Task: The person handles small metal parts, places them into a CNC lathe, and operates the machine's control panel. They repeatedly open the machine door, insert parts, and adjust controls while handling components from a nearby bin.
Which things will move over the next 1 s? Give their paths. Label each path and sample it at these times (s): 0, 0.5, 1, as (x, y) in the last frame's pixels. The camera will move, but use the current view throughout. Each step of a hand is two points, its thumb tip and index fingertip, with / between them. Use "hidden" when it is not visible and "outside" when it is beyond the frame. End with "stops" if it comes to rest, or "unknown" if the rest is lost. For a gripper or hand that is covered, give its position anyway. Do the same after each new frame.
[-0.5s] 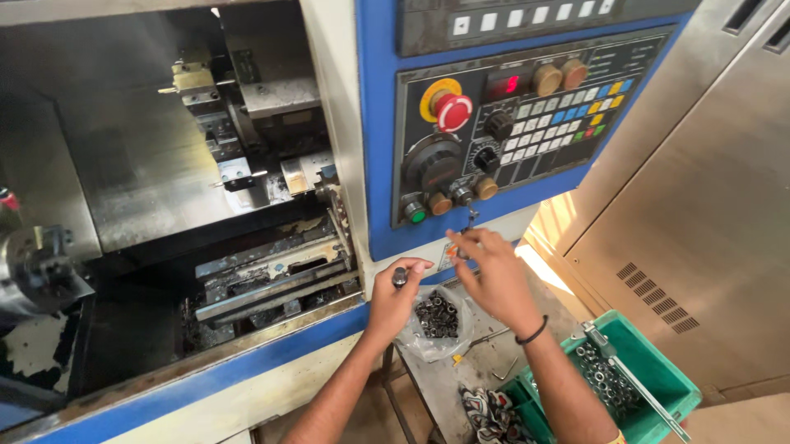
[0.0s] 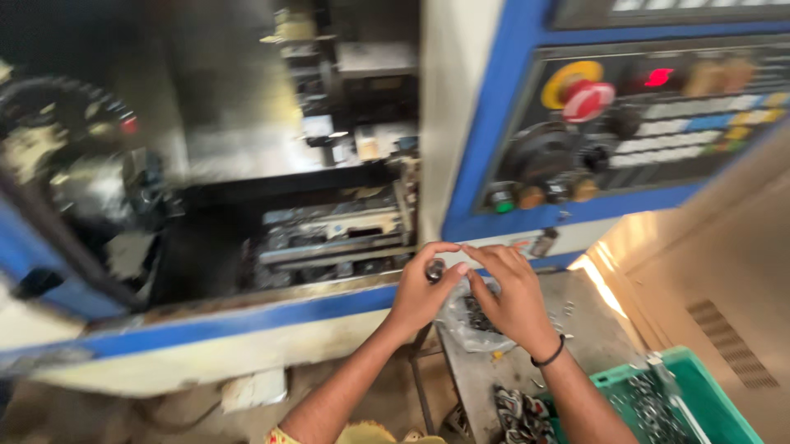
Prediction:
small cylindrical metal part: (434, 269) (315, 316) (299, 342)
left hand: (464, 266)/(459, 251) (315, 314)/(324, 303) (292, 343)/(295, 315)
right hand: (474, 274)/(470, 241) (338, 330)/(321, 302) (307, 352)/(294, 338)

